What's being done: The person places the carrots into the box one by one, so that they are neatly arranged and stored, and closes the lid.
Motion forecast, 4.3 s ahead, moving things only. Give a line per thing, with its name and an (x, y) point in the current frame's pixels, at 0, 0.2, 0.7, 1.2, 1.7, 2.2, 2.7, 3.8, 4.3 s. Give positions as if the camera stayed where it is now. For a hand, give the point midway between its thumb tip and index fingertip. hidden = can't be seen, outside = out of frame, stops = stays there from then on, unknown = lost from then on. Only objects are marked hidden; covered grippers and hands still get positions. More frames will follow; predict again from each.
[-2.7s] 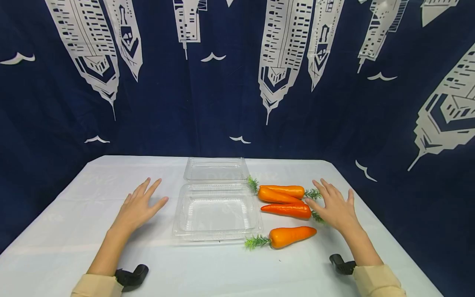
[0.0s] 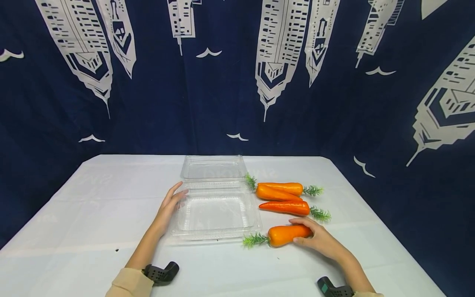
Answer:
orange carrot with green leaves: (286, 235) (286, 235) (286, 236) (285, 237) (286, 235) (287, 236) (288, 234) (271, 210) (253, 209)
right hand: (295, 229) (295, 232) (294, 234) (294, 236) (295, 234) (296, 235) (297, 234) (284, 213) (266, 211)

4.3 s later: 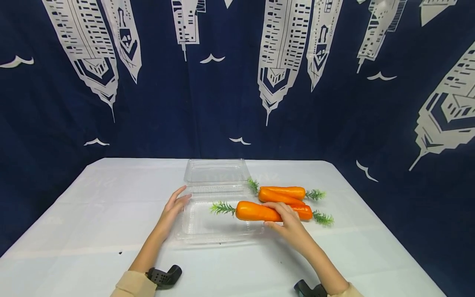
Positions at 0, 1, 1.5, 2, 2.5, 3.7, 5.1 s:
orange carrot with green leaves: (255, 212) (225, 198) (220, 194) (216, 195) (218, 197) (217, 200) (221, 201)
right hand: (268, 214) (238, 199) (231, 193) (228, 197) (230, 199) (228, 200) (250, 188)

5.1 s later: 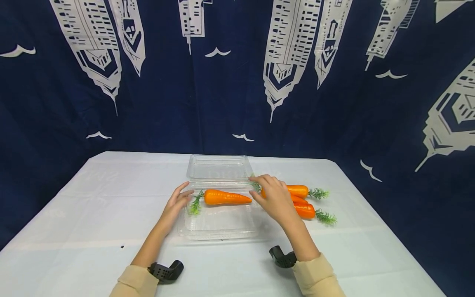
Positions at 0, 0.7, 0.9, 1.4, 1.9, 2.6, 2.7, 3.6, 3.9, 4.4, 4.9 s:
red-orange carrot with green leaves: (301, 210) (301, 210) (301, 210) (301, 210) (301, 210) (301, 210) (301, 210) (294, 211) (293, 210) (293, 215) (291, 216)
right hand: (254, 186) (286, 183) (292, 186) (303, 198) (306, 203) (309, 206) (307, 206) (304, 210) (304, 210) (302, 211) (300, 213)

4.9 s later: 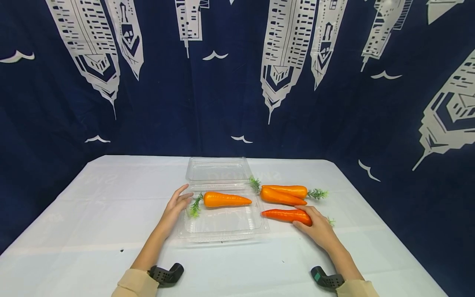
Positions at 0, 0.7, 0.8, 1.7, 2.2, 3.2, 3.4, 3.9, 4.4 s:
red-orange carrot with green leaves: (289, 216) (288, 217) (288, 217) (290, 212) (292, 205) (281, 208) (280, 208) (272, 207) (264, 204)
right hand: (299, 214) (298, 217) (298, 217) (301, 214) (303, 208) (292, 209) (291, 209) (284, 209) (276, 206)

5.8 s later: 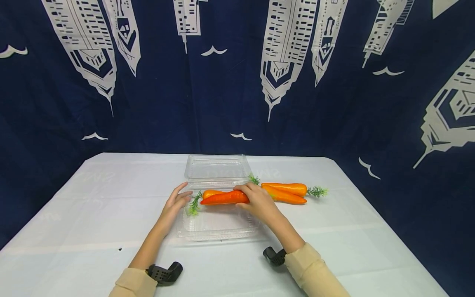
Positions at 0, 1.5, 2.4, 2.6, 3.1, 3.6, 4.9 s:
red-orange carrot with green leaves: (227, 198) (219, 207) (217, 209) (217, 209) (214, 212) (218, 214) (218, 214)
right hand: (240, 197) (231, 205) (230, 208) (229, 207) (223, 207) (229, 204) (274, 187)

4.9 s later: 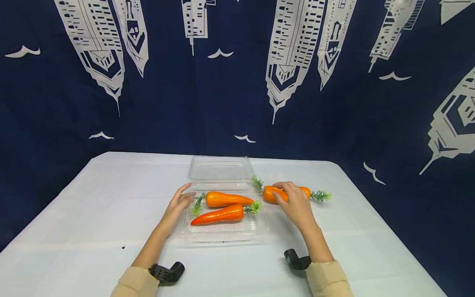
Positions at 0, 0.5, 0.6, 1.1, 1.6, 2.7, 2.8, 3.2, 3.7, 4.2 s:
right hand: (278, 190) (291, 193) (293, 193) (296, 198) (296, 199) stops

